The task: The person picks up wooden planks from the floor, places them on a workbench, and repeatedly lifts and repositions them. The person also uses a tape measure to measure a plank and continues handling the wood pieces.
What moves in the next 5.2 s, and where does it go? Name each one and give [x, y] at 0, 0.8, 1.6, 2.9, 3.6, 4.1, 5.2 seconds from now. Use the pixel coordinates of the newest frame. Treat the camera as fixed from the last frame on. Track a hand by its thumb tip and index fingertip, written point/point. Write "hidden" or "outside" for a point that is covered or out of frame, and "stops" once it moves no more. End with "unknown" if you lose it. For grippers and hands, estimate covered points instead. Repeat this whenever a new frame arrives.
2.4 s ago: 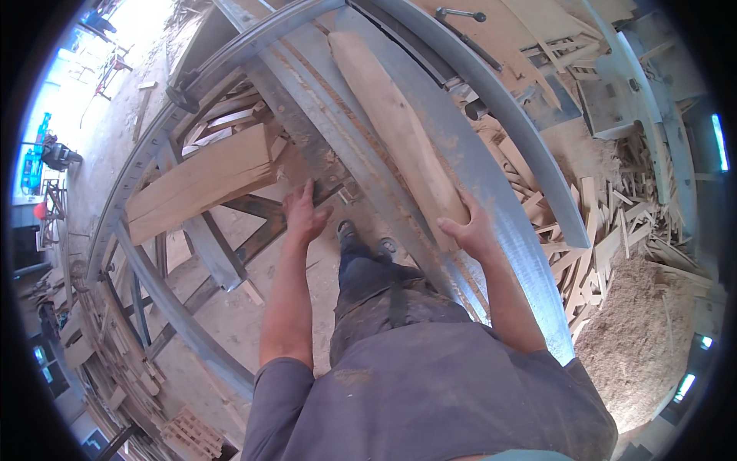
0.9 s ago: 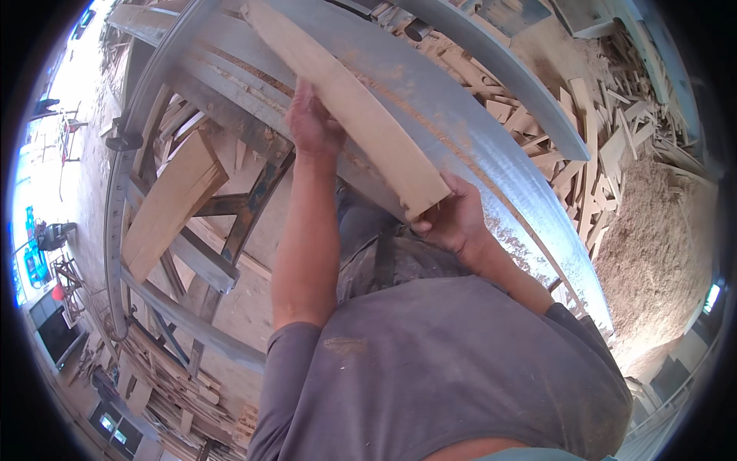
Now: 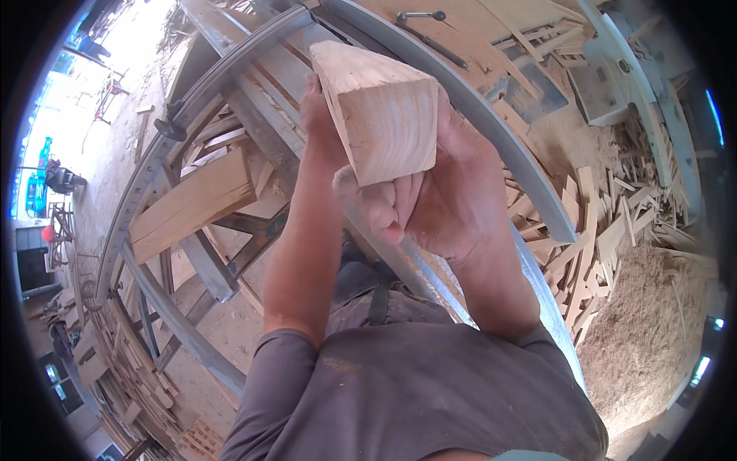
long wooden plank with knot: [371, 106] [382, 137] [430, 20] [369, 66] [365, 63] [389, 77] [368, 58]
metal sliding saw table with crosscut fence: [386, 230] [386, 230] [386, 230] [349, 163] [348, 164] [343, 174] [344, 153]
left hand: [311, 77]/[352, 64] [362, 123]/[374, 119] [446, 20]/outside [299, 200]/[292, 203] [299, 203]/[291, 204] [294, 200]/[282, 201] [293, 204]/[284, 198]
right hand: [445, 89]/[349, 104] [438, 229]/[441, 206] [450, 156]/[494, 96] [416, 140]/[417, 103] [418, 129]/[415, 96] [403, 133]/[396, 117] [410, 121]/[401, 114]

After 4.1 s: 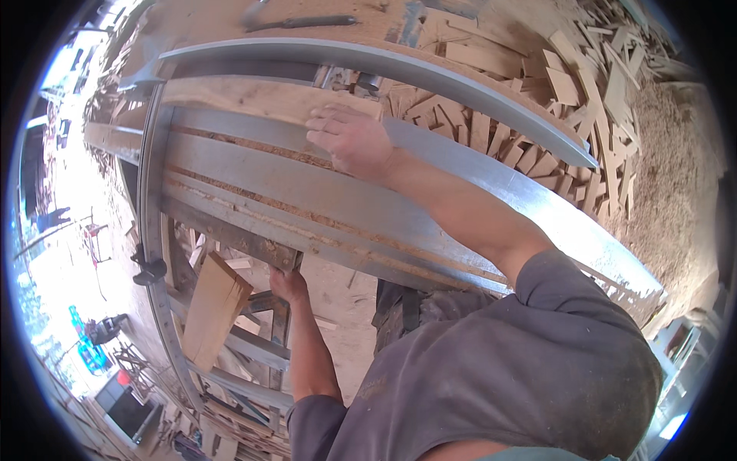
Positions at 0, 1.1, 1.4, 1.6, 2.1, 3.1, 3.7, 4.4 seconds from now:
long wooden plank with knot: [274, 100] [241, 96] [237, 94] [225, 91] [210, 93] [154, 95] [139, 95] [133, 100]
metal sliding saw table with crosscut fence: [317, 190] [300, 174] [297, 170] [293, 165] [275, 161] [225, 142] [204, 135] [198, 135]
left hand: [285, 255]/[278, 256] [288, 254]/[278, 254] [285, 252]/[275, 251] [277, 249]/[268, 248] [255, 238]/[248, 239] [195, 213]/[187, 213] [176, 199]/[169, 202] [166, 201]/[170, 207]
right hand: [333, 145]/[312, 136] [330, 127]/[315, 128] [326, 125]/[312, 126] [315, 121]/[301, 123] [284, 112]/[271, 114] [193, 101]/[185, 106] [170, 96]/[166, 101] [164, 98]/[162, 102]

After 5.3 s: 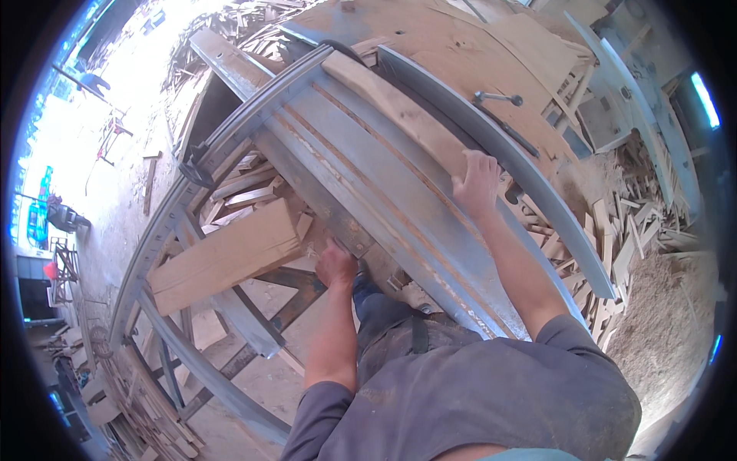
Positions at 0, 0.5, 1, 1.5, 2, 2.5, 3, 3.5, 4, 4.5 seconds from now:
long wooden plank with knot: [403, 112] [394, 134] [423, 130] [424, 102] [422, 97] [424, 99] [451, 120] [442, 102] [463, 100] [454, 97]
metal sliding saw table with crosscut fence: [391, 196] [383, 209] [362, 182] stops
short wooden push stick: hidden hidden hidden hidden hidden hidden [591, 382] [562, 384] [561, 376] [553, 354]
left hand: [340, 238]/[337, 245] [337, 243]/[333, 241] [419, 159]/[398, 142] [427, 119]/[401, 104] [425, 116]/[400, 100] [431, 122]/[406, 102] [481, 183]/[454, 153] [478, 158]/[452, 134] [501, 170]/[467, 136] [500, 167]/[464, 134]
right hand: [457, 179]/[465, 151] [453, 207]/[468, 174] [482, 215]/[481, 196] [478, 165]/[472, 157] [476, 162]/[470, 154] [475, 158]/[471, 150] [488, 256]/[488, 245] [550, 399]/[562, 395] [553, 401]/[565, 388] [543, 389]/[538, 374]

